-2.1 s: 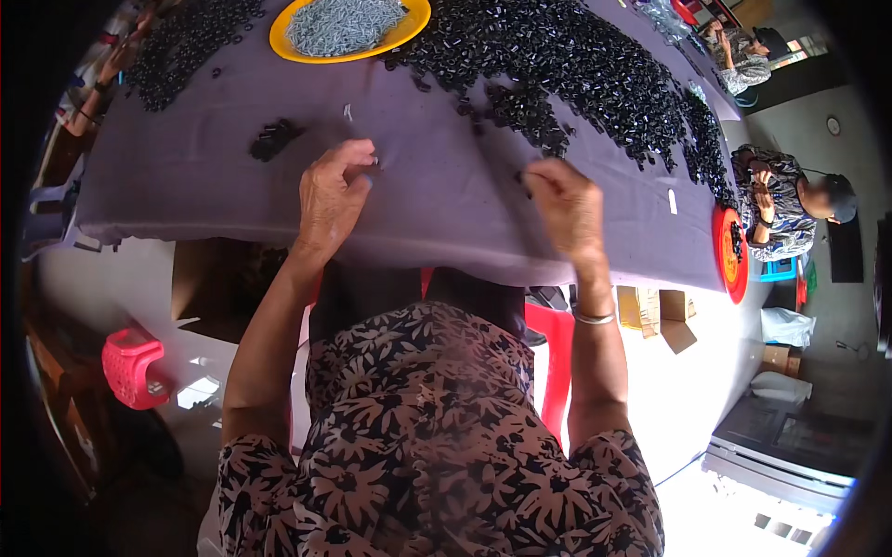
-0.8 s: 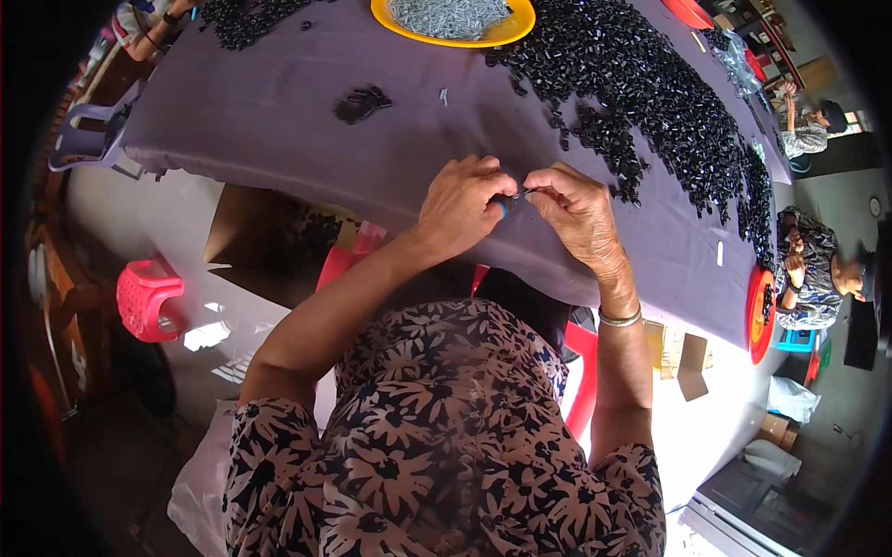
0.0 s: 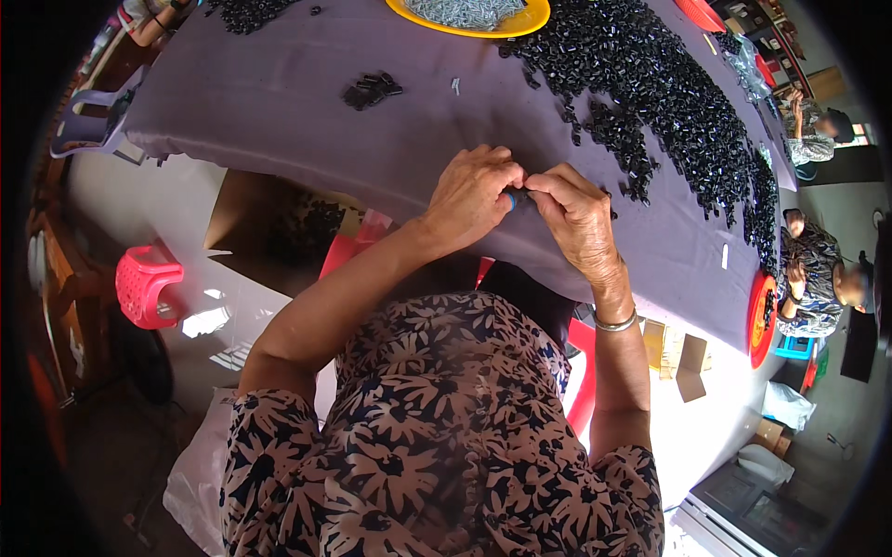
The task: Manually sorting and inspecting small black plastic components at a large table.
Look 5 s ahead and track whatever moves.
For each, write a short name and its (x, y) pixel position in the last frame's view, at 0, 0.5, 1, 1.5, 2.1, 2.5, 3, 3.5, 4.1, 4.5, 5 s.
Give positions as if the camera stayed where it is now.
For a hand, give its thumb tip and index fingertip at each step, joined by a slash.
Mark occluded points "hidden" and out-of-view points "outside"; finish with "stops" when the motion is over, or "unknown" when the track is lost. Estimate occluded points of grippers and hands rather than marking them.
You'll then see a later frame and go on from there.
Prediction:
small black plastic clip half: (613, 214) (613, 214) (613, 214) (613, 214) (613, 214) (613, 214) (613, 214) (614, 214) (566, 188) (481, 153) (438, 120)
left hand: (500, 192)/(513, 186) (499, 193)/(510, 187) (531, 196)/(552, 162) (574, 186)/(567, 186) (520, 187)/(543, 153) (500, 187)/(521, 166) (380, 116)/(397, 94) (369, 117)/(384, 87) (498, 207)/(527, 169) (478, 160)/(479, 131) (435, 134)/(443, 118)
right hand: (539, 194)/(532, 181) (538, 194)/(532, 184) (530, 198)/(527, 184) (524, 206)/(529, 206) (532, 191)/(535, 180) (525, 180)/(530, 174) (650, 196)/(649, 192) (620, 219)/(621, 210) (568, 196)/(562, 193) (493, 153)/(490, 150) (456, 100)/(470, 94)

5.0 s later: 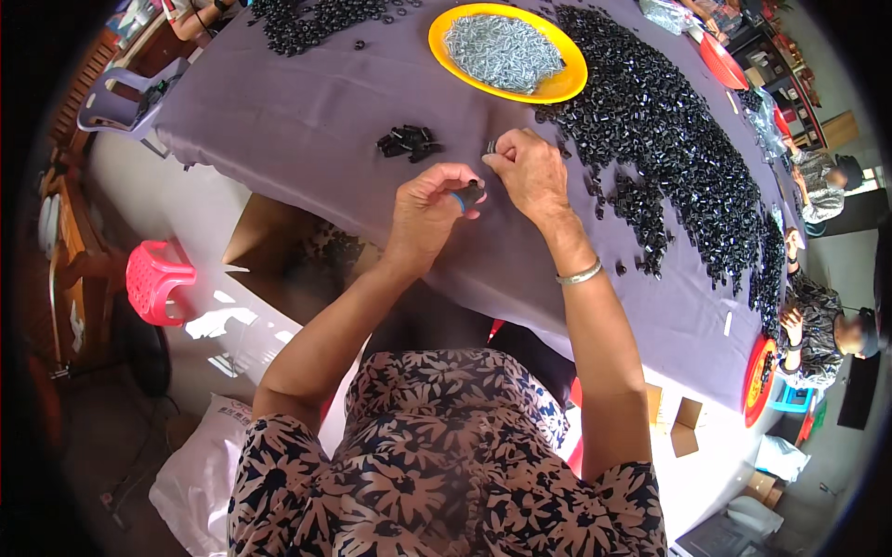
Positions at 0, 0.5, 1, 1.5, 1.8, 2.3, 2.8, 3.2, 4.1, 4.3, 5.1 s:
small black plastic clip half: (474, 187) (492, 199) (499, 210) (495, 215) (495, 217) (495, 222) (495, 214) (495, 208) (551, 245) (548, 244) (544, 243)
small black plastic clip half: (620, 269) (620, 269) (620, 269) (620, 269) (620, 269) (620, 269) (620, 269) (620, 269) (621, 268) (622, 267) (596, 246)
small silver metal spring: (491, 148) (508, 192) (506, 206) hidden hidden hidden hidden (496, 215) (556, 245) (554, 245) (549, 245)
left hand: (468, 196)/(477, 181) (469, 205)/(488, 191) (477, 216)/(498, 198) (480, 218)/(496, 186) (477, 221)/(494, 168) (479, 226)/(492, 163) (474, 221)/(491, 187) (462, 215)/(490, 196) (527, 241)/(549, 236) (528, 241)/(545, 242) (519, 240)/(543, 237)
right hand: (489, 160)/(503, 155) (513, 194)/(517, 193) (516, 204)/(515, 200) (515, 204)/(513, 200) (516, 207)/(514, 202) (512, 213)/(507, 205) (509, 215)/(516, 204) (551, 296)/(553, 293) (621, 270)/(626, 262) (624, 269)/(626, 261) (598, 245)/(591, 234)

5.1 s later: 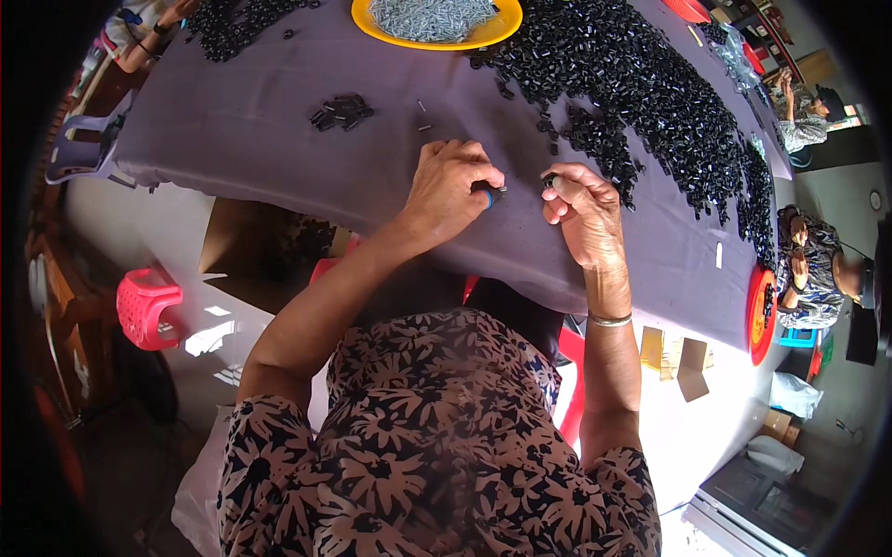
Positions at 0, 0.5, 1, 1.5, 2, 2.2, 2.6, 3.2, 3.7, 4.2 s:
small black plastic clip half: (549, 181) (550, 189) (533, 181) (509, 186) (501, 187) (497, 184) hidden hidden hidden hidden
left hand: (473, 191)/(498, 184) (476, 192)/(497, 187) (476, 191)/(499, 184) (477, 190)/(496, 183) (472, 190)/(490, 181) (470, 187)/(486, 177) (486, 180)/(490, 174) (486, 182)/(470, 190) (485, 177)/(467, 188) (475, 167)/(473, 167)
right hand: (556, 181)/(547, 171) (551, 188)/(546, 180) (533, 186)/(531, 173) (518, 189)/(516, 177) (511, 187)/(507, 178) (508, 189)/(506, 179) (512, 194)/(509, 179) (498, 187)/(505, 180) (491, 192)/(501, 185) (491, 185)/(499, 173)

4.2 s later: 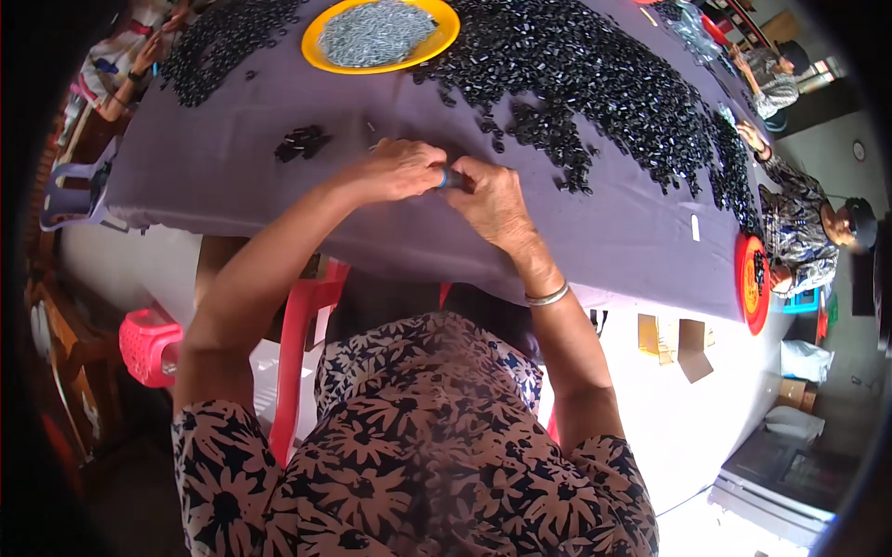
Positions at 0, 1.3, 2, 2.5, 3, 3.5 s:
left hand: (428, 176)/(428, 177) (289, 175)/(294, 142) stops
right hand: (446, 192)/(452, 179) (525, 140)/(533, 126) (503, 166)/(511, 158) (523, 179)/(521, 174) (511, 132)/(507, 119) (538, 132)/(532, 121)

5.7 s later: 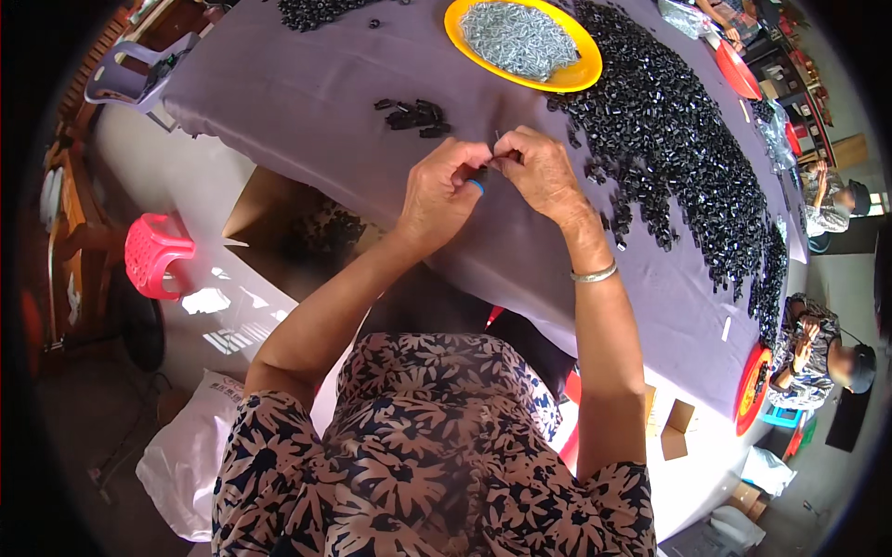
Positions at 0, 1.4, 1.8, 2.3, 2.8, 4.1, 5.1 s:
small silver metal spring: (493, 157) hidden (508, 199) (503, 200) (502, 199) (519, 211) (519, 210)
small black plastic clip half: (482, 168) (501, 204) (502, 201) (498, 203) (497, 201) (512, 211) (512, 212)
small black plastic clip half: hidden hidden hidden hidden hidden (560, 171) (528, 207)
left hand: (467, 180)/(484, 153) (492, 208)/(498, 141) (488, 206)/(499, 139) (483, 206)/(501, 140) (476, 203)/(499, 141) (489, 214)/(519, 183) (492, 214)/(519, 179)
right hand: (500, 162)/(502, 153) (517, 198)/(508, 196) (526, 209)/(522, 194) (514, 198)/(516, 194) (514, 197)/(514, 195) (560, 181)/(563, 171) (534, 214)/(530, 200)

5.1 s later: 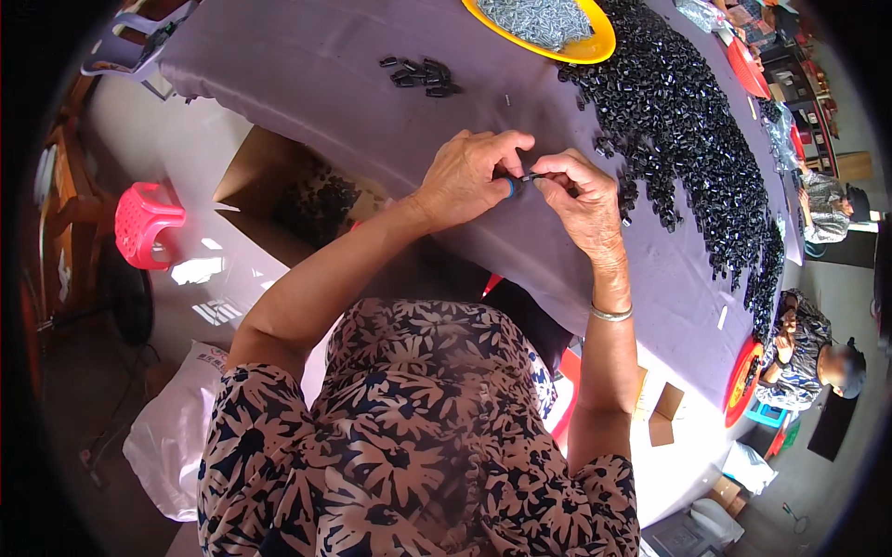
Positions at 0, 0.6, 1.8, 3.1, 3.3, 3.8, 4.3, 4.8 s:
handful of silver metal springs: hidden hidden hidden hidden hidden hidden (560, 39) (552, 104)
left hand: (498, 181)/(528, 146) (501, 179)/(529, 145) (501, 174)/(525, 153) (495, 185)/(497, 176) (496, 193)/(508, 181) (422, 120)/(433, 94) (411, 131)/(415, 85) (411, 127)/(421, 89)
right hand: (541, 183)/(538, 168) (537, 179)/(530, 169) (528, 190)/(524, 171) (523, 196)/(510, 178) (546, 175)/(535, 155) (532, 48)/(557, 30) (540, 45)/(552, 38) (562, 93)/(574, 92)

